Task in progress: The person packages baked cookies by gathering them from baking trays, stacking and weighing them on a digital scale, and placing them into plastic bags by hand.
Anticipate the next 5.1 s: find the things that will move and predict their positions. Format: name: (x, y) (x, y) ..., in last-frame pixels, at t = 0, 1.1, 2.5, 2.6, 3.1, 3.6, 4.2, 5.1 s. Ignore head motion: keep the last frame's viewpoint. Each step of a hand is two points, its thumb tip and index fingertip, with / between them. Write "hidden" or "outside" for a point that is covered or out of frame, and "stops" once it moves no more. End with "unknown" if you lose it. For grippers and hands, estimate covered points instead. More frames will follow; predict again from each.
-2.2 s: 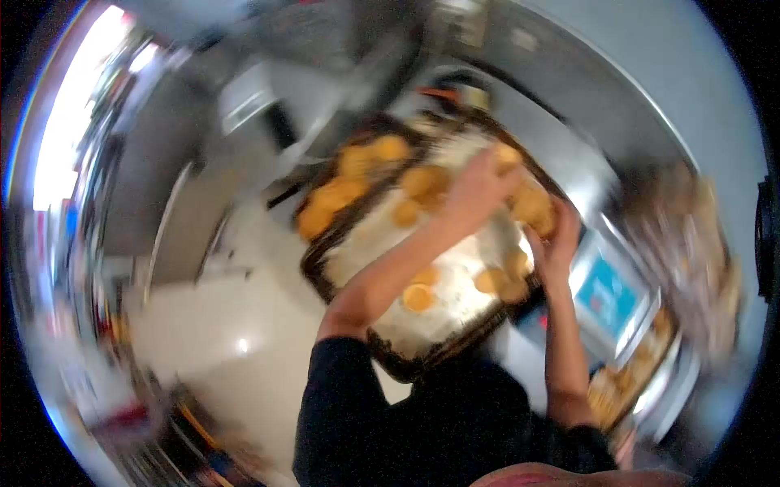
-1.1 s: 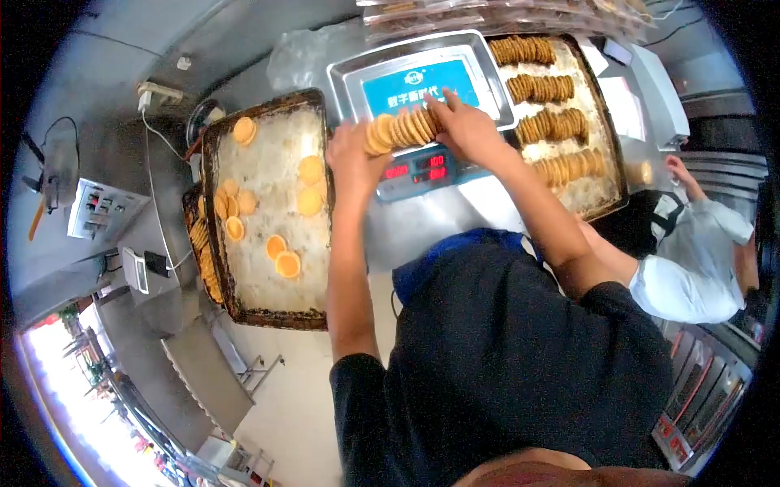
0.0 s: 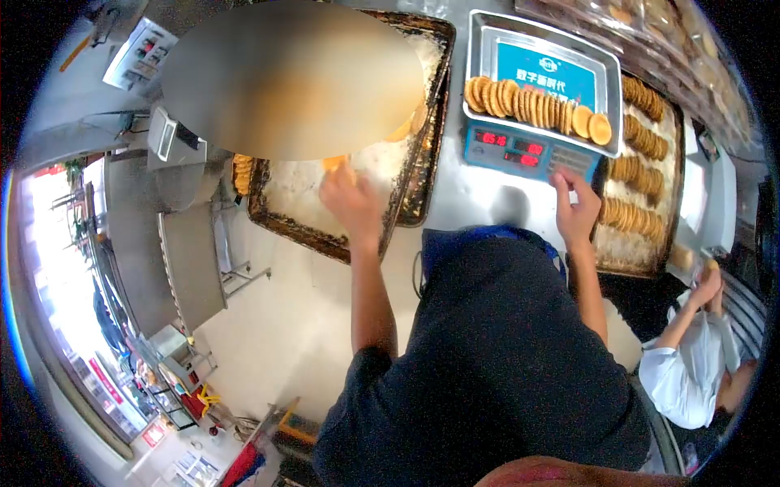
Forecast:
small bunch of round cookies: (335, 163) (487, 160) (478, 94) stops
small stack of round cookies: (295, 95) (295, 95) (295, 95) (295, 95) (294, 92) (272, 82) (467, 166) (600, 105)
left hand: (364, 177)/(349, 162) (470, 138)/(476, 142) (417, 154)/(417, 152) (394, 143)/(384, 136) (325, 92)/(298, 79) (283, 84)/(276, 76) (455, 156)/(462, 142) (498, 163)/(516, 168)
right hand: (560, 176)/(560, 168) (478, 183)/(474, 142) (607, 157)/(612, 150) (599, 165)/(602, 158) (574, 170)/(575, 163) (572, 171)/(573, 163) (486, 198)/(478, 175) (596, 97)/(610, 93)

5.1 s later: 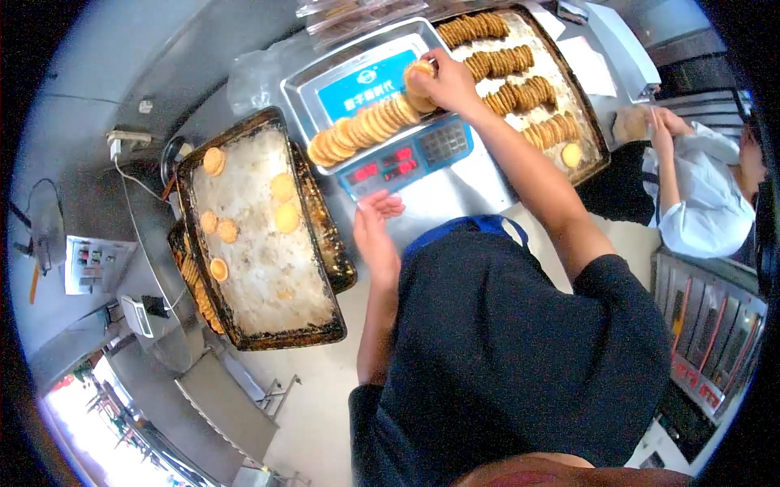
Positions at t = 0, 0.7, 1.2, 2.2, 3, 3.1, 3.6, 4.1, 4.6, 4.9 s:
small stack of round cookies: (420, 77) (405, 71) stops
small stack of round cookies: (227, 230) (227, 230) (210, 220) (388, 196) (417, 89) stops
left hand: (357, 204)/(381, 192) (239, 239)/(233, 240) (219, 220)/(204, 220) (387, 218)/(349, 190) (347, 236)/(345, 227) (341, 237)/(340, 229) (279, 247)/(276, 240) (263, 250)/(259, 249) (290, 213)/(278, 207) (287, 205)/(279, 200)
right hand: (412, 74)/(425, 58) (403, 92)/(402, 85) (421, 174)/(417, 168) (384, 184)/(378, 188) (433, 96)/(428, 84) (447, 93)/(441, 83) (470, 120)/(467, 112) (429, 129)/(424, 118) (401, 143)/(395, 133) (421, 137)/(416, 127)

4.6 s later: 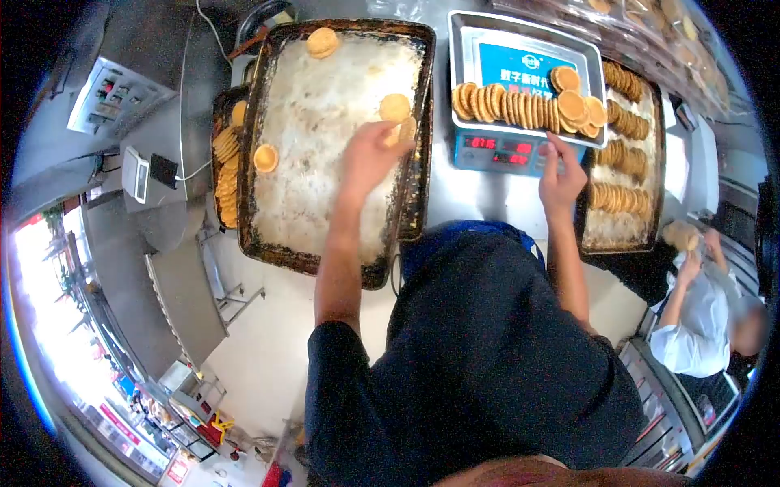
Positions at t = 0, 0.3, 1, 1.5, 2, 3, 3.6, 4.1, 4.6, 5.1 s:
round golden cookie: (403, 130) (394, 130) (579, 118) (577, 110) (577, 110) (573, 107) (571, 105) (581, 102) (591, 98) hidden
left hand: (403, 141)/(387, 127) (396, 129)/(385, 119) (474, 159)/(478, 156) (467, 175)/(471, 174) (472, 169)/(475, 167) (457, 174)/(460, 173) stops
right hand: (553, 146)/(552, 134) (573, 154)/(572, 143) (582, 114)/(587, 105) (604, 153)/(606, 147) (607, 152)/(607, 147) (578, 124)/(577, 104) (573, 118)/(573, 99) (568, 121)/(576, 102) (578, 105)/(598, 97) (560, 78)/(581, 63)

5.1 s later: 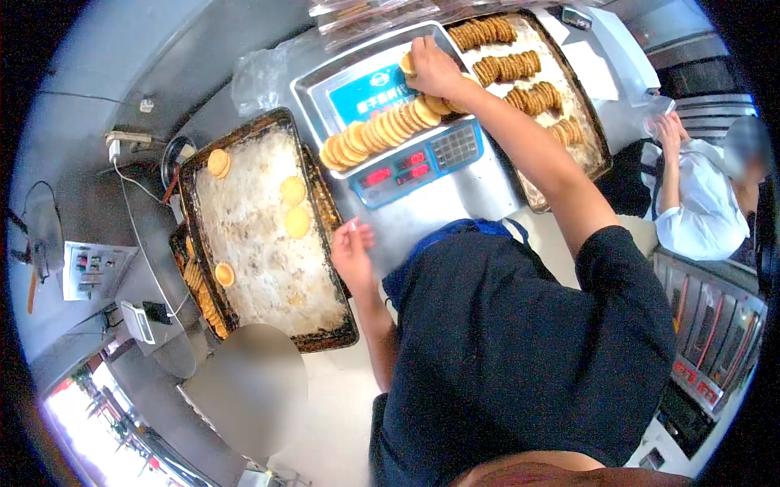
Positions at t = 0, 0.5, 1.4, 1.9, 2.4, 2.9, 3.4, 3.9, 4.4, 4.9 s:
long row of round cookies: (390, 130) (390, 130) (399, 118) (410, 116) (415, 119) (413, 118) (436, 114) (559, 202) (585, 176) (575, 180)
small stack of round cookies: (412, 66) (469, 79) hidden hidden hidden hidden hidden hidden hidden hidden
left hand: (353, 225)/(358, 219) (423, 169)/(416, 158) (457, 124)/(438, 76) (415, 140)/(368, 104) (399, 147)/(350, 117) (408, 147)/(379, 118) (412, 149)/(392, 109) (524, 216)/(530, 179) (566, 197)/(554, 170) (554, 199)/(544, 173)
right hand: (409, 76)/(419, 49) (465, 89)/(481, 65) (449, 106)/(472, 85) (464, 110)/(477, 95) (461, 118)/(440, 68) (450, 122)/(425, 76) (477, 123)/(467, 84) (569, 223)/(580, 191) (592, 186)/(590, 157) (587, 184)/(580, 150)

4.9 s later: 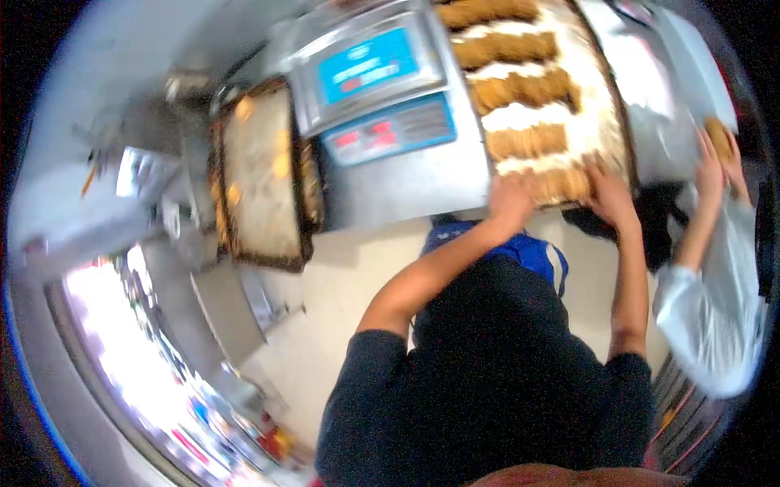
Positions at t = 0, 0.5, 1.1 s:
long row of round cookies: (555, 187) (546, 189) (413, 215)
left hand: (535, 205)/(529, 171) (478, 211)/(474, 193) (244, 202)/(239, 195)
right hand: (587, 201)/(585, 156) (585, 187)/(605, 149) (340, 181)/(335, 172)

